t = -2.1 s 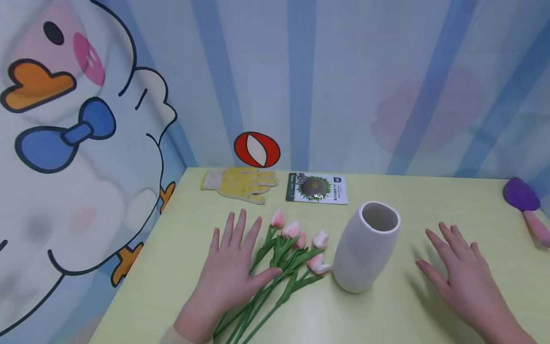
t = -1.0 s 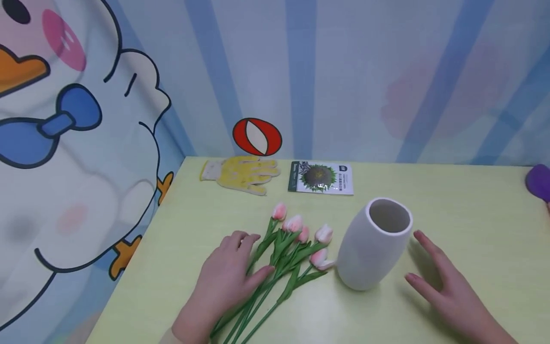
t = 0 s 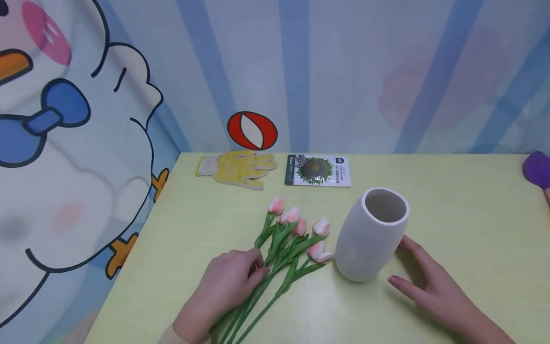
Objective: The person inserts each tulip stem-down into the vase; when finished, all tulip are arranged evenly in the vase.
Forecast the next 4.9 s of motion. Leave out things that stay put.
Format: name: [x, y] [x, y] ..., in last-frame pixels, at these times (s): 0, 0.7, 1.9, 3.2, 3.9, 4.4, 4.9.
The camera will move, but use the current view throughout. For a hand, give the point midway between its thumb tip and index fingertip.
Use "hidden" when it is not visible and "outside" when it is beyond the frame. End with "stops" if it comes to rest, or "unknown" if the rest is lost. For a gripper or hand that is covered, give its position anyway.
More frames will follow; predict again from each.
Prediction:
pink tulip with green stem: [271, 254] [277, 211] [308, 154] [341, 78] [340, 74] [426, 106] [423, 146]
left hand: [265, 264] [274, 231] [316, 199] [357, 131] [353, 123] [403, 149] [403, 174]
right hand: [383, 248] [355, 249] [350, 250] [350, 253] stops

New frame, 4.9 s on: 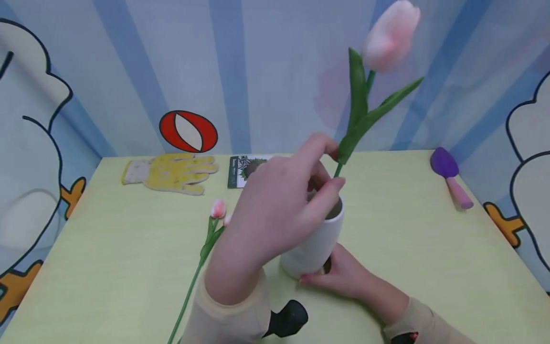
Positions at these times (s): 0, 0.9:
pink tulip with green stem: [348, 145] [332, 177]

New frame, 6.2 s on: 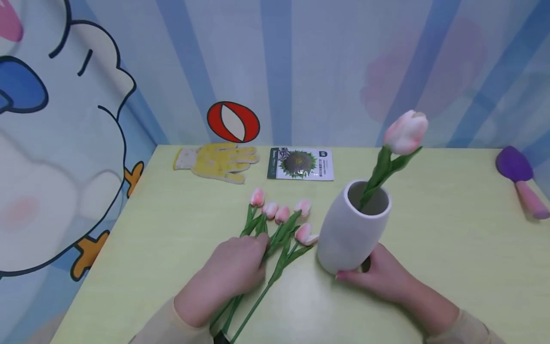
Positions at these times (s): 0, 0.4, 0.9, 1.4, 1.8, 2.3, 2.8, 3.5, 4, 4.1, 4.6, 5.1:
pink tulip with green stem: [276, 241] [276, 239] [274, 238] [276, 229] [277, 213] [278, 208] [271, 197] [267, 186] [266, 182] [266, 180] [268, 173] [272, 169]
left hand: [262, 250] [264, 248] [262, 243] [265, 236] [265, 225] [265, 219] [264, 216] [266, 214] [270, 213] [272, 212] [277, 209] [284, 211]

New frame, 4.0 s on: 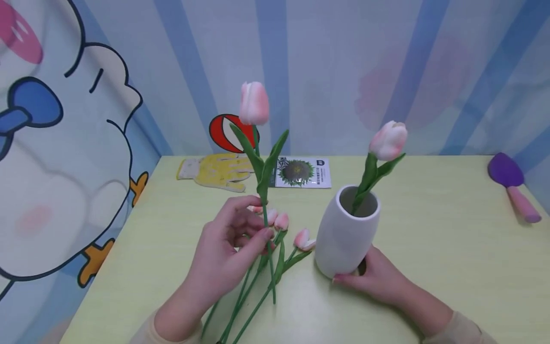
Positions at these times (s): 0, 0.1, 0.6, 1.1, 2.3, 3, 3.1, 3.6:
pink tulip with green stem: [263, 186] [264, 185] [265, 177] [267, 174] [259, 159] [222, 131] [217, 128] [170, 129]
left hand: [268, 216] [269, 215] [274, 212] [281, 214] [294, 206] [281, 181] [280, 178] [261, 172]

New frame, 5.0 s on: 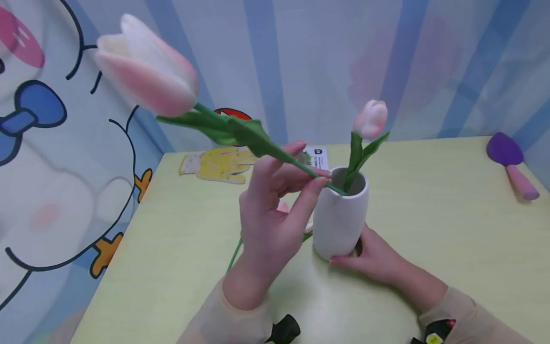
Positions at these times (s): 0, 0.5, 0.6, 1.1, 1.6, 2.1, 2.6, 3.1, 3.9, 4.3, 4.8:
pink tulip with green stem: [260, 143] [312, 163] [312, 162] [334, 170] [352, 185] [360, 176] [366, 174] [361, 176] [356, 181] stops
left hand: [310, 166] [334, 182] [335, 184] [342, 186] [347, 189] [346, 189] [350, 194] [352, 192] [294, 196] [276, 237] [274, 267]

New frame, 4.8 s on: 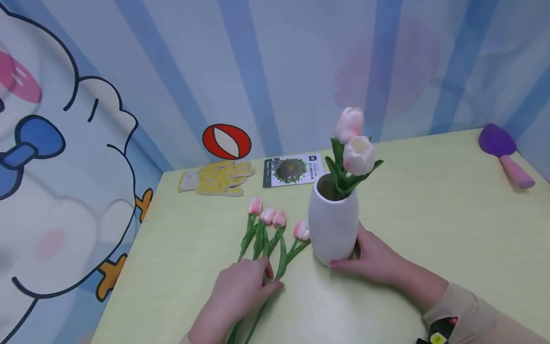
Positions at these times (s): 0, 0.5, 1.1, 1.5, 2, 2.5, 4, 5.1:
pink tulip with green stem: [282, 267] [280, 267] [278, 265] [280, 263] [279, 250] [271, 237] [245, 211] [224, 218]
left hand: [276, 276] [272, 279] [267, 278] [269, 276] [272, 262] [268, 250] [257, 235] [247, 233]

